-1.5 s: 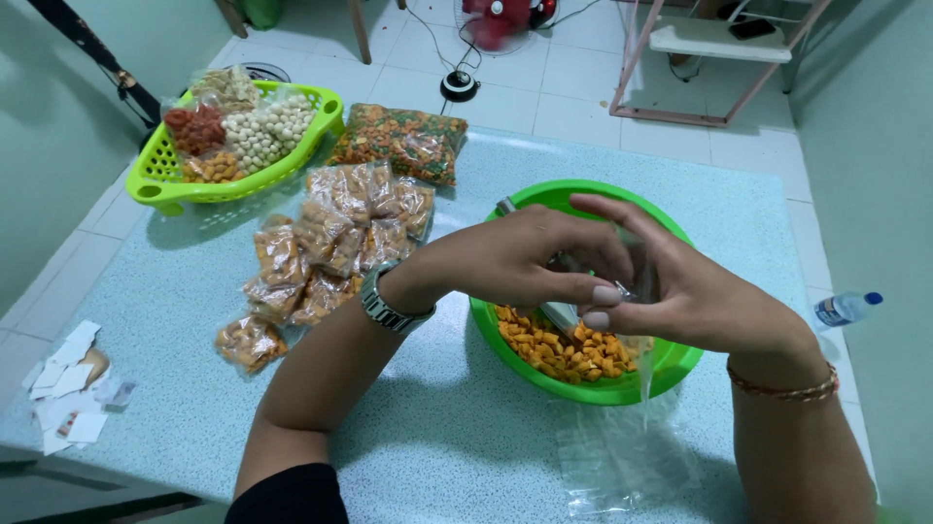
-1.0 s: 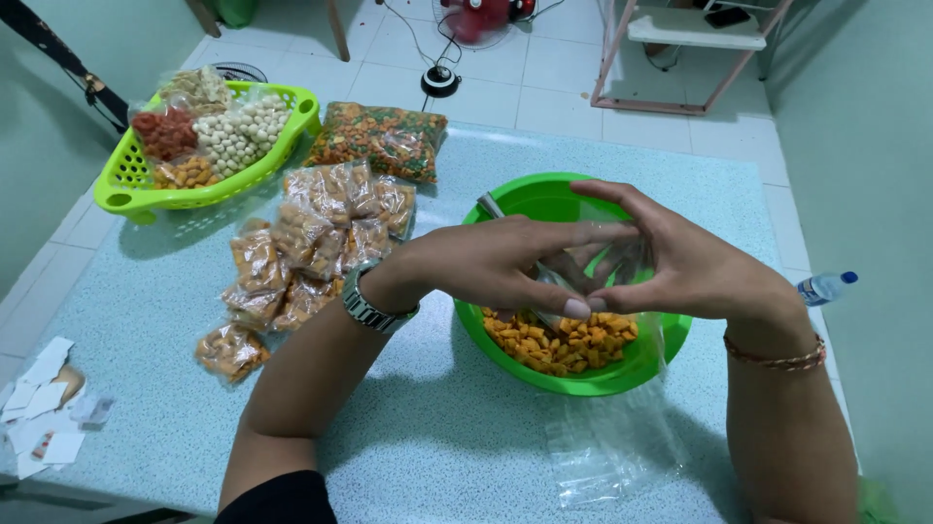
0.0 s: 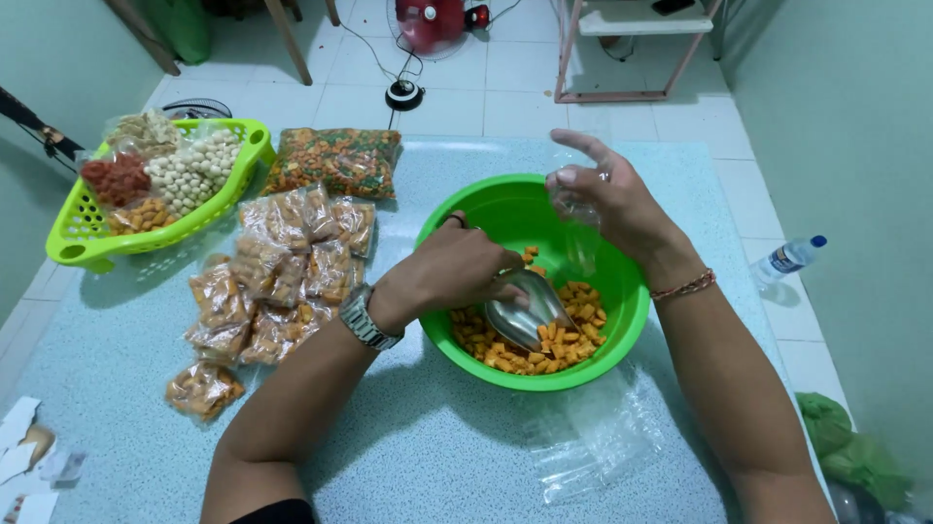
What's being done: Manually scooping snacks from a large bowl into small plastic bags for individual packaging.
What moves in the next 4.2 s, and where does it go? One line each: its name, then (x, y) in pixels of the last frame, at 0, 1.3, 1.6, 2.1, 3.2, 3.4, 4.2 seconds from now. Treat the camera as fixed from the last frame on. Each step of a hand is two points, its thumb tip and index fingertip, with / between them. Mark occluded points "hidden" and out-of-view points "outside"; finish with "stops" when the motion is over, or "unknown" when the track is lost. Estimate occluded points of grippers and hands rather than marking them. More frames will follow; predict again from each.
metal scoop: (522, 306) (531, 281) (473, 263) (408, 213) (467, 207) (454, 187) (468, 283)
small clear plastic bag: (580, 211) (586, 190) (596, 211) (523, 250) (508, 291) (505, 288) (557, 286)
left hand: (521, 302)/(517, 273) (512, 258)/(504, 265) (449, 241)/(453, 243) (388, 194)/(370, 209) (459, 173)/(481, 158) (451, 139)/(459, 131) (450, 263)/(437, 260)
right hand: (559, 175)/(556, 136) (568, 182)/(567, 119) (575, 219)/(569, 120) (520, 278)/(482, 194) (489, 281)/(477, 213) (501, 271)/(481, 217) (568, 248)/(550, 236)

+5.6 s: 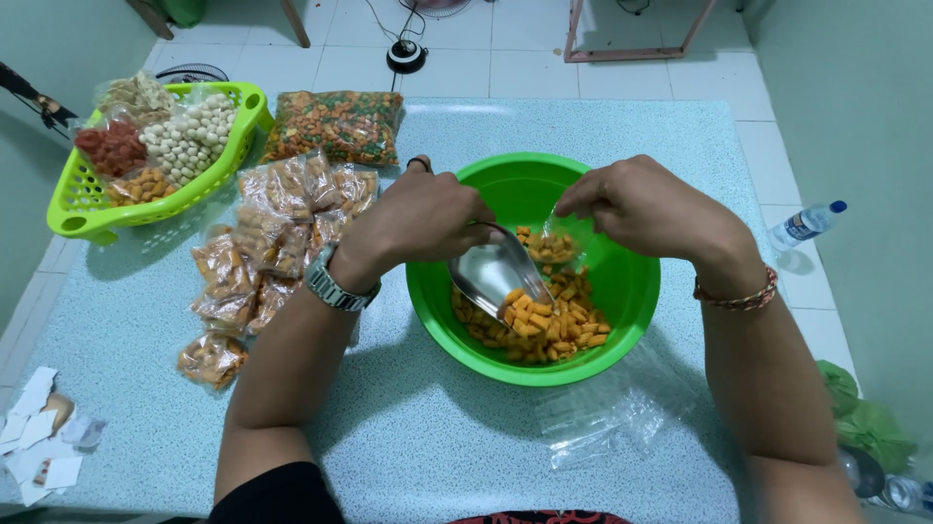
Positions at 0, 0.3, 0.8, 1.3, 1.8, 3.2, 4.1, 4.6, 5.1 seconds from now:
metal scoop: (493, 271) (446, 221) (461, 226) (455, 209) (465, 199) (476, 177) (507, 276) (512, 271) (503, 270)
small clear plastic bag: (554, 243) (551, 258) (541, 273) (543, 253) (550, 247) (541, 242) (553, 221) (556, 222) (545, 205)
left hand: (492, 238)/(489, 234) (436, 177)/(426, 190) (445, 192)/(404, 214) (436, 179)/(397, 207) (436, 162)/(406, 202) (467, 158)/(431, 147) (492, 232)/(469, 263) (526, 271)/(517, 169) (561, 213)/(563, 187)
right hand: (596, 210)/(559, 214) (554, 237)/(522, 228) (539, 243)/(506, 229) (551, 229)/(525, 212) (580, 214)/(552, 205) (561, 209)/(539, 197) (597, 177)/(582, 163) (596, 177)/(583, 161) (612, 120)/(585, 69)

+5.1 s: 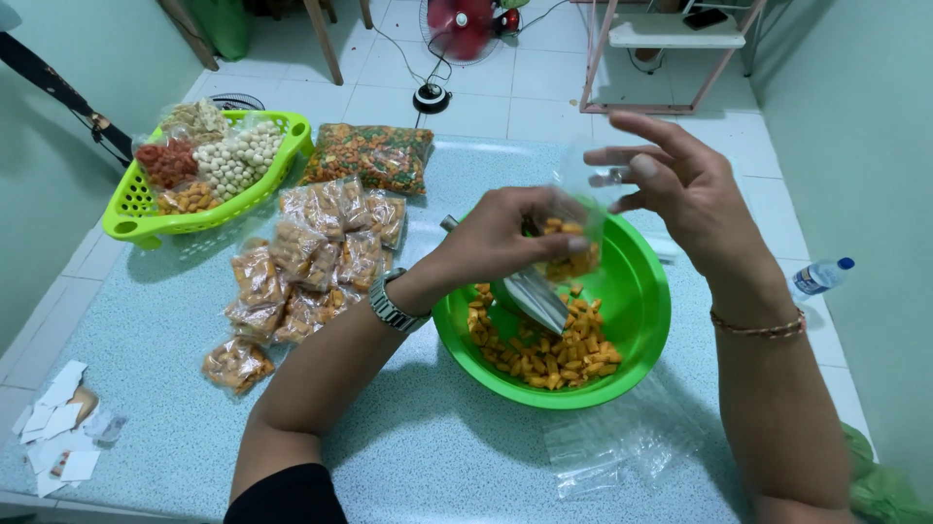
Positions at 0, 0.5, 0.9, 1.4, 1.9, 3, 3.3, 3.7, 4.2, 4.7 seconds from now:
small clear plastic bag: (569, 236) (556, 193) (554, 196) (553, 191) (559, 209) (570, 206) (551, 207) (571, 194) (548, 247) (533, 257)
left hand: (583, 244)/(585, 221) (568, 223)/(557, 186) (564, 204)/(557, 165) (556, 198)/(557, 168) (544, 187)/(555, 152) (552, 185)/(556, 180) (543, 170)/(539, 188) (579, 226)/(557, 190) (565, 221)/(560, 233) (544, 233)/(533, 243)
right hand: (635, 164)/(610, 120) (544, 228)/(543, 177) (540, 228)/(535, 216) (551, 207)/(546, 199) (571, 195)/(561, 185) (596, 179)/(582, 174) (574, 185)/(554, 190) (594, 158)/(569, 166) (640, 233)/(654, 138) (703, 221)/(701, 204)

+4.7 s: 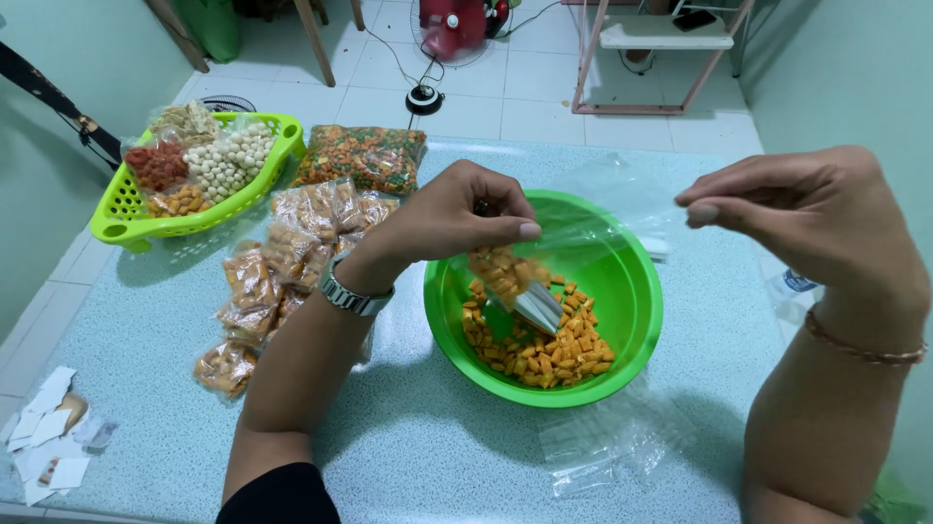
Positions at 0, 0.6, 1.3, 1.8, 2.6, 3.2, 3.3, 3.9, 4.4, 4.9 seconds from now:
small clear plastic bag: (528, 255) (522, 273) (520, 278) (521, 279) (518, 281) (520, 242) (527, 235) (541, 207) (551, 184) (553, 192)
left hand: (538, 231)/(528, 241) (535, 257)/(525, 260) (533, 259)/(525, 262) (537, 264)/(533, 264) (532, 266)/(524, 266) (531, 216)/(523, 223) (533, 204)/(526, 210) (530, 175)/(539, 172) (544, 193)/(534, 180) (525, 179)/(527, 177)
right hand: (695, 218)/(693, 201) (634, 202)/(636, 184) (696, 159)/(705, 153) (631, 224)/(649, 210) (675, 179)/(684, 155) (708, 133)/(687, 98) (634, 188)/(641, 117) (549, 230)/(549, 162) (539, 191)/(541, 186) (522, 219)/(540, 215)

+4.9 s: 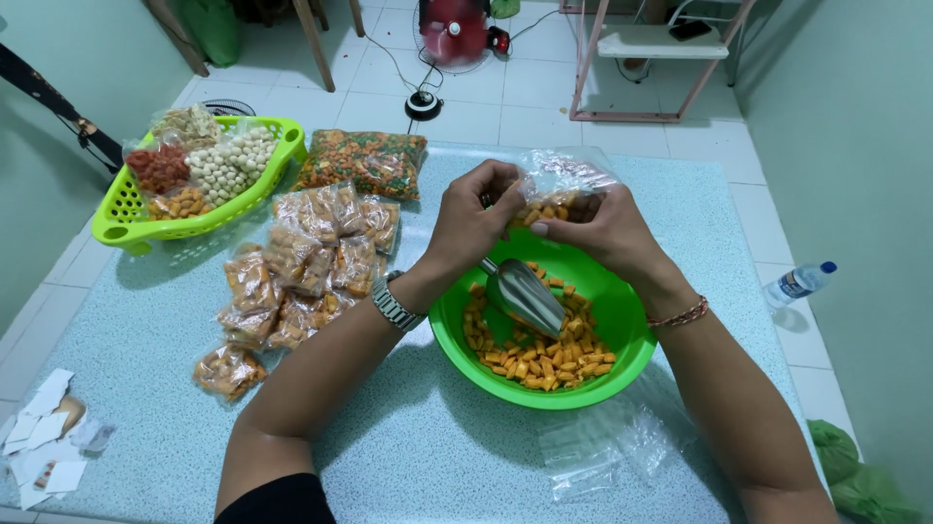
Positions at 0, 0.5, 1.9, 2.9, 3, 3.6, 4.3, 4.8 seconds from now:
small clear plastic bag: (554, 196) (554, 187) (542, 187) (548, 198) (547, 199) (530, 201) (543, 206) (541, 203)
left hand: (526, 184)/(528, 182) (531, 189)/(524, 177) (535, 210)/(528, 176) (520, 183)/(532, 158) (514, 181)/(530, 158) (511, 165)/(518, 151) (528, 189)/(540, 163) (536, 200)/(540, 165)
right hand: (523, 223)/(541, 219) (534, 214)/(562, 152) (544, 212)/(555, 161) (563, 192)/(560, 168) (563, 191)/(559, 170) (574, 194)/(557, 190) (567, 189)/(560, 168) (546, 208)/(548, 166)

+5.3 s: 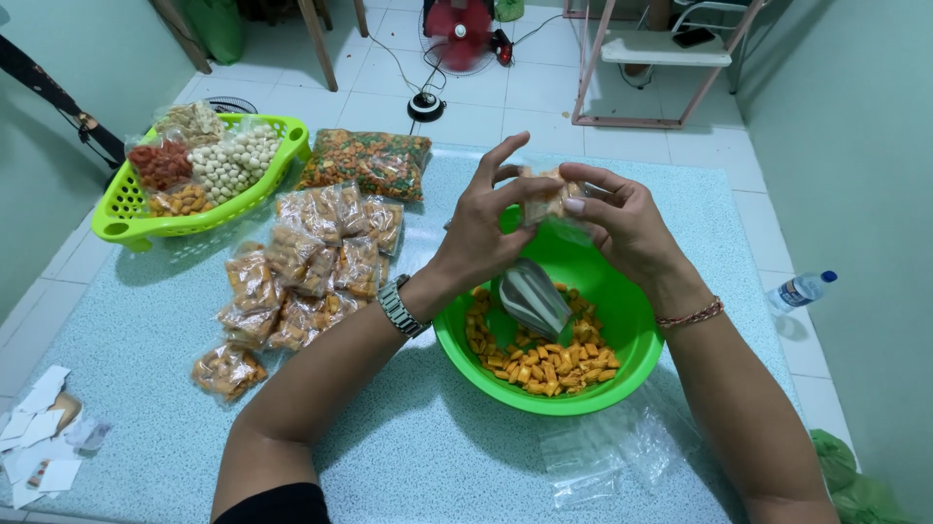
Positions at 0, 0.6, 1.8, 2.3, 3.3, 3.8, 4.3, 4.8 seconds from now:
small clear plastic bag: (551, 199) (531, 194) (543, 213) (543, 214) (546, 202) (541, 214) (352, 337) (323, 380)
left hand: (531, 219)/(559, 182) (539, 194)/(539, 183) (529, 184)/(530, 171) (512, 184)/(529, 179) (552, 210)/(544, 200) (509, 201)/(553, 175) (350, 344)/(352, 347) (315, 401)/(334, 377)
right hand: (569, 202)/(565, 168) (553, 200)/(545, 175) (565, 197)/(558, 175) (572, 198)/(560, 187) (555, 216)/(556, 186) (575, 196)/(556, 172) (556, 197)/(541, 179) (557, 200)/(539, 189)

